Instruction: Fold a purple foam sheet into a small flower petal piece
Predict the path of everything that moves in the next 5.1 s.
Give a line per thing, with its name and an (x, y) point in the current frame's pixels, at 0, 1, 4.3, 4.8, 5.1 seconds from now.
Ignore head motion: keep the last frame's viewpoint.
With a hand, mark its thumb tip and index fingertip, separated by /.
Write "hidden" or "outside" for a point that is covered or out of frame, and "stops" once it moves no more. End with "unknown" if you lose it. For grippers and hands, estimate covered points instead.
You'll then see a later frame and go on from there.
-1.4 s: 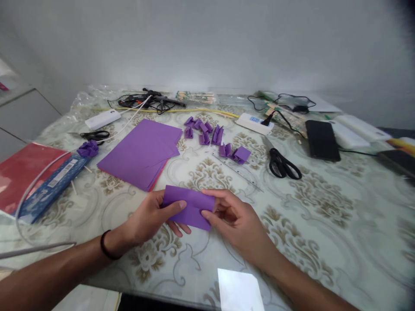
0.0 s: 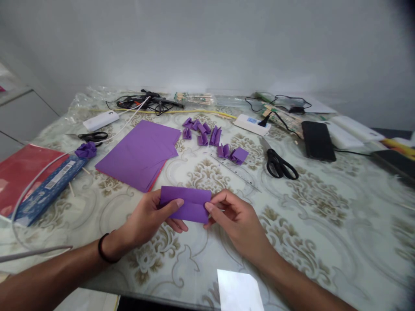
small folded purple sheet: (185, 205) (187, 212) (189, 215) (189, 221) (190, 222)
left hand: (187, 200)/(185, 206) (187, 209)/(181, 218) unknown
right hand: (204, 202)/(210, 210) (211, 195)/(208, 203) (199, 209)/(202, 218) (199, 208)/(197, 217) (201, 207)/(197, 217)

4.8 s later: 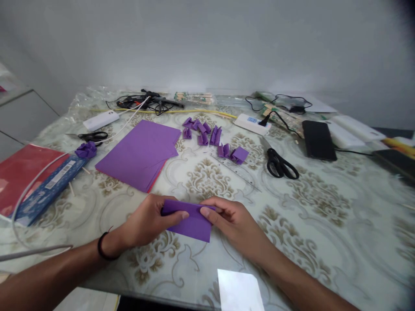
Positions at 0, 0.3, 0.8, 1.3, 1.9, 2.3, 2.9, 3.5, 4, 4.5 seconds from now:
small folded purple sheet: (189, 220) (190, 222) (185, 210) (180, 207) (179, 209) (181, 212) (184, 217) (184, 220) (185, 222) (186, 223)
right hand: (199, 208)/(197, 216) (201, 207)/(197, 216) (201, 206)/(198, 216) (196, 214)/(201, 235) (187, 232)/(198, 252) (191, 224)/(195, 247) (191, 225)/(206, 251) (190, 221)/(202, 252) (191, 221)/(206, 251) (191, 220)/(208, 247)

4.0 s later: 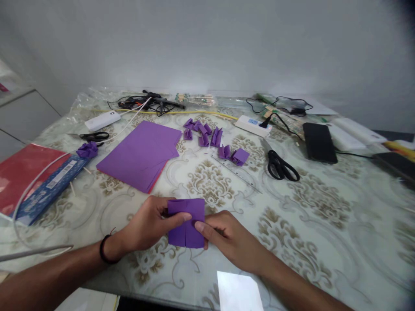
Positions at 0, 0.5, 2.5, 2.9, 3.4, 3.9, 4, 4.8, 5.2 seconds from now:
small folded purple sheet: (186, 223) (187, 224) (187, 228) (184, 228) (185, 228) (179, 209) (178, 205) (188, 206) (188, 208)
left hand: (191, 215)/(186, 222) (192, 216)/(183, 228) (190, 222)/(182, 228) (190, 221)/(180, 228) (190, 222)/(182, 228) (183, 201)/(184, 206) (181, 196)/(182, 201) (188, 207)/(181, 212) (187, 207)/(179, 214)

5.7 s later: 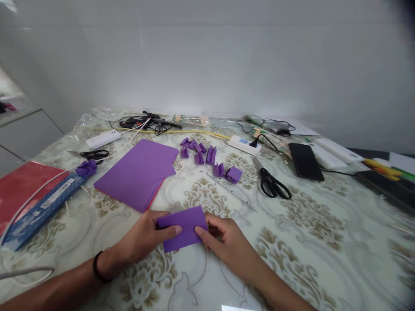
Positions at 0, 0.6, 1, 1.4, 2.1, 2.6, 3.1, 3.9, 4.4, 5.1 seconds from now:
small folded purple sheet: (183, 229) (185, 233) (180, 222) (180, 223) (184, 236) (189, 260) (188, 262) (186, 251) (185, 260) (188, 252)
left hand: (184, 228)/(179, 236) (185, 229)/(177, 239) (181, 219)/(180, 231) (181, 221)/(181, 230) (182, 234)/(168, 241) (186, 249)/(184, 255) (186, 241)/(182, 258) (181, 232)/(173, 249) (183, 241)/(179, 255) (181, 228)/(181, 245)
right hand: (196, 225)/(206, 238) (198, 221)/(207, 238) (199, 217)/(203, 233) (201, 216)/(201, 231) (196, 224)/(204, 233) (191, 238)/(191, 245) (192, 241)/(191, 247) (207, 230)/(210, 238) (192, 237)/(193, 243) (200, 236)/(202, 246)

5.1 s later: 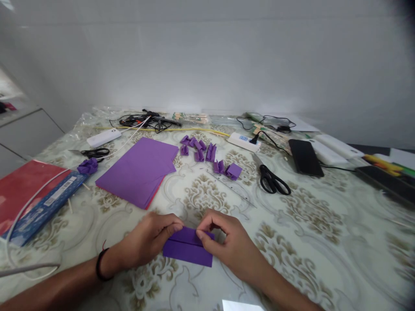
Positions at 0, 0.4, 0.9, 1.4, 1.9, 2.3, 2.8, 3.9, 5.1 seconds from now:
small folded purple sheet: (188, 246) (186, 250) (185, 259) (195, 249) (196, 245) (193, 258) (189, 251) (187, 253) (189, 255)
left hand: (182, 223)/(181, 240) (185, 232)/(186, 237) (181, 239)/(183, 243) (180, 228)/(177, 234) (181, 226)/(180, 232) (185, 237)/(184, 244) (182, 229)/(179, 238) (181, 231)/(180, 239) (178, 222)/(176, 232)
right hand: (200, 231)/(202, 240) (197, 232)/(198, 241) (193, 239)/(193, 247) (203, 226)/(204, 234) (200, 227)/(200, 234) (194, 237)/(196, 245) (202, 233)/(203, 240) (195, 236)/(200, 247) (195, 237)/(201, 248)

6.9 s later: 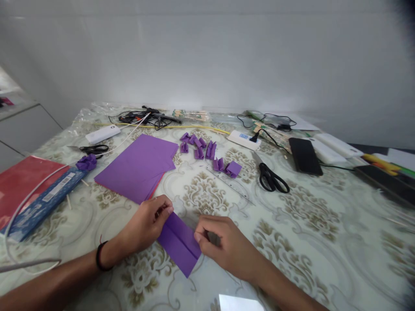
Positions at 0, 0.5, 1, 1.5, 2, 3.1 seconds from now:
left hand: (172, 207)/(168, 216) (170, 205)/(168, 215) (170, 205)/(168, 215) (171, 206)/(168, 216) (172, 206)/(168, 216) (177, 214)/(173, 224)

